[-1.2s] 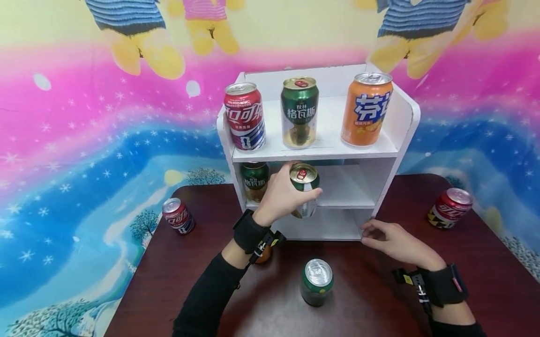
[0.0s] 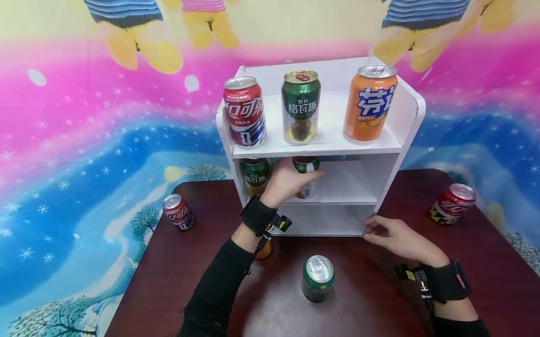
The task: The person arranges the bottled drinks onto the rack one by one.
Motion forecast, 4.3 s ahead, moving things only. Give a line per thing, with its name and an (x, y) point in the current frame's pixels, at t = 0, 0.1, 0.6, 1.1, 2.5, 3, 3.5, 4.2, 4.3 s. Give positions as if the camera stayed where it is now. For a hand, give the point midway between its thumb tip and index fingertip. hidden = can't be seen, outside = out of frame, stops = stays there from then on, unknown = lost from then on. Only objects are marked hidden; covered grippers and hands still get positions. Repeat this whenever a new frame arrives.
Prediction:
left hand: (312, 154) (311, 157) (308, 173) stops

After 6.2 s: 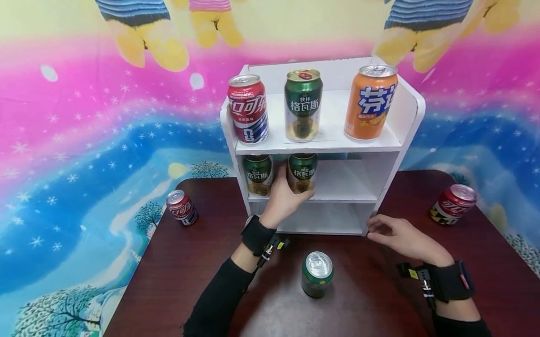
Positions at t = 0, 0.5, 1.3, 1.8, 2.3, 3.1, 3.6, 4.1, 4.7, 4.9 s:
orange Fanta can: hidden (260, 238) (260, 238) (262, 235) (263, 234) (263, 232) (263, 232) (266, 232) (273, 232) (283, 224)
left hand: (304, 174) (295, 202) (265, 223) (273, 228) (274, 232) (273, 231) (273, 229) (275, 230) (286, 228) (298, 223)

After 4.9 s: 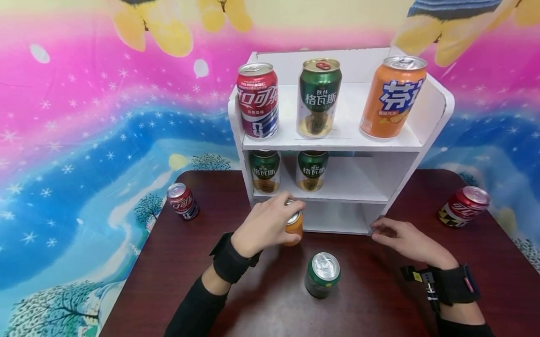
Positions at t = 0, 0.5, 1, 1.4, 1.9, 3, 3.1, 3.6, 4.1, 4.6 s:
orange Fanta can: (291, 225) (330, 208) (348, 198) (354, 189) (359, 182) (364, 171) stops
left hand: (306, 224) (346, 206) (366, 193) (372, 184) (375, 176) (376, 168) (377, 167) (369, 168) (373, 167) (367, 164)

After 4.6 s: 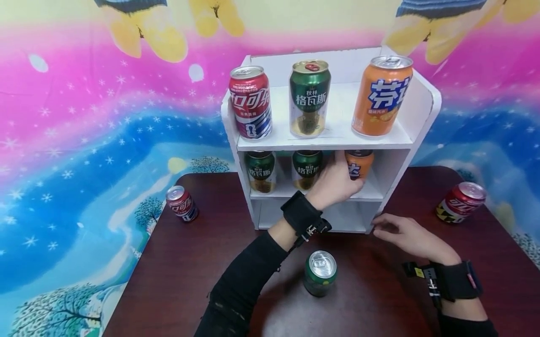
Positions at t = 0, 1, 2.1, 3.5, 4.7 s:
left hand: (360, 162) (365, 161) (368, 161) (370, 161) (309, 213)

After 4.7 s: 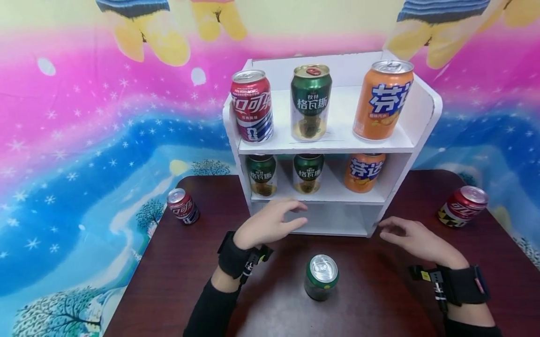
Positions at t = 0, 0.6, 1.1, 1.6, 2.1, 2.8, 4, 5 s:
green Sprite can: (321, 278) (321, 278) (321, 278) (321, 278) (321, 278) (321, 277) (325, 237) (310, 222)
left hand: (310, 216) (276, 216) (251, 216) (244, 211) (242, 211) (240, 211) stops
right hand: (382, 231) (386, 229) (413, 228) (424, 234) (368, 257) (321, 275) (323, 234) (308, 213)

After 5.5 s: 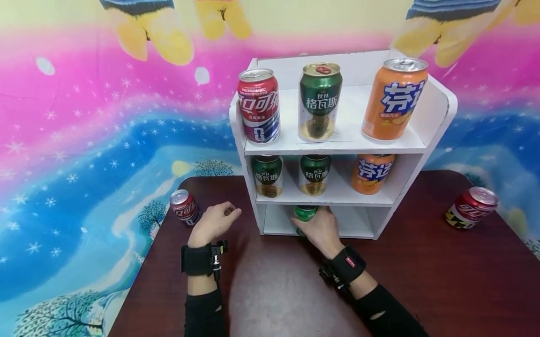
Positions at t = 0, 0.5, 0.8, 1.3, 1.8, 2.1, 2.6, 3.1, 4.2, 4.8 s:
green Sprite can: (306, 218) (300, 219) (301, 219) (296, 218) (286, 216) (281, 215) (275, 215) stops
right hand: (306, 211) (301, 214) (300, 216) (295, 216) (287, 213) (282, 213) (278, 212) (274, 209) stops

